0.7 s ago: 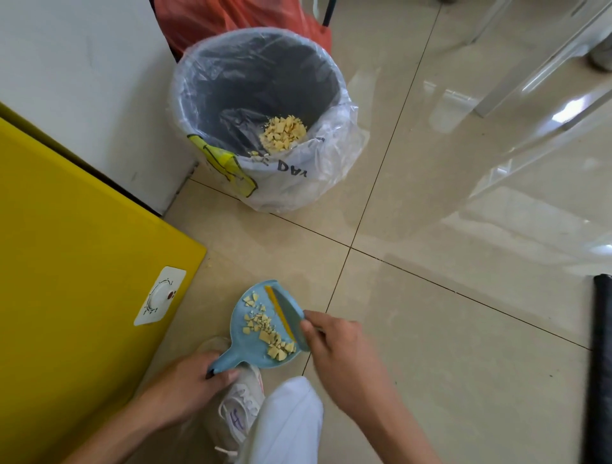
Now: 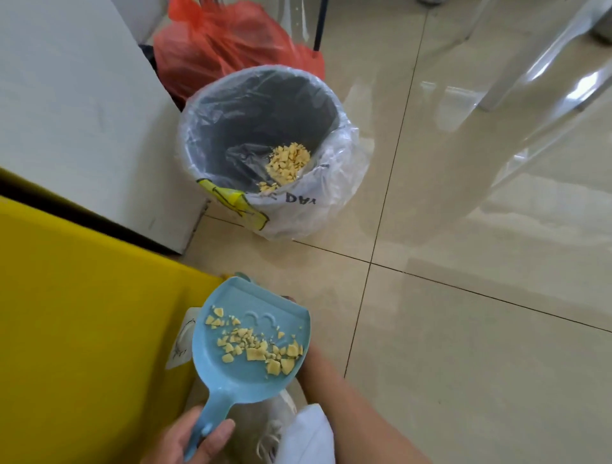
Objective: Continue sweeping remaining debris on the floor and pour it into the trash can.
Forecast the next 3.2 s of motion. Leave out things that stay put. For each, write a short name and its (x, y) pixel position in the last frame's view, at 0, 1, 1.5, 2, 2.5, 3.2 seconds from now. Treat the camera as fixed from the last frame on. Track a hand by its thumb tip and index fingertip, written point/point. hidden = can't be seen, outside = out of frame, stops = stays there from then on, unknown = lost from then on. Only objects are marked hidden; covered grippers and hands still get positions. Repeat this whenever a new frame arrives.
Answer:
small blue dustpan: (251, 342) (358, 326) (394, 332) (367, 343) (368, 345) (356, 374)
blue hand brush with yellow bristles: hidden (554, 319) (415, 315) (509, 337) (436, 345) (534, 391)
pale yellow crumbs: (254, 345) (355, 330) (394, 333) (353, 355) (354, 357) (340, 381)
left hand: (238, 431)/(237, 424) (328, 357)/(303, 362) (366, 353)/(349, 357) (336, 367)/(315, 368) (338, 368)/(316, 369) (322, 383)/(307, 384)
right hand: (273, 335)/(265, 336) (572, 336)/(562, 332) (426, 327)/(427, 345) (523, 347)/(513, 346) (457, 343)/(441, 338) (553, 402)/(538, 402)

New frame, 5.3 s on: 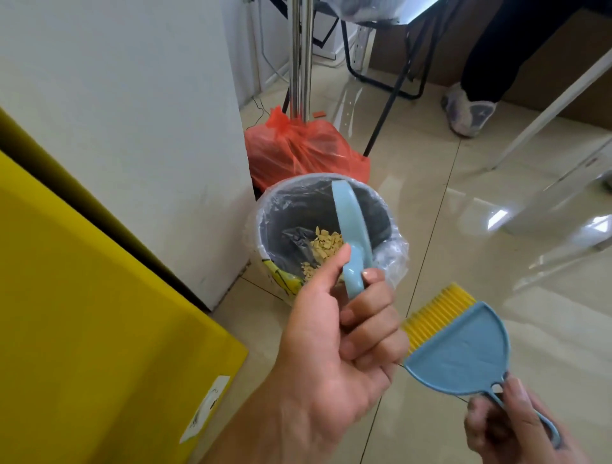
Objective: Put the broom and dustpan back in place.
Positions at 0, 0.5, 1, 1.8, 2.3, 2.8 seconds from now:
small blue dustpan: (352, 230) (331, 250) (322, 250) (332, 371) (293, 348) (283, 350)
blue hand brush with yellow bristles: (457, 344) (429, 211) (369, 232) (355, 357) (297, 349) (285, 344)
left hand: (357, 249)/(369, 283) (353, 299)/(346, 320) (353, 296)/(335, 332) outside/(329, 457) (293, 399)/(280, 412) (274, 399)/(261, 394)
right hand: (508, 380)/(472, 389) (455, 263)/(428, 253) (390, 270)/(400, 306) (382, 402)/(391, 454) (302, 380)/(292, 406) (300, 387)/(300, 411)

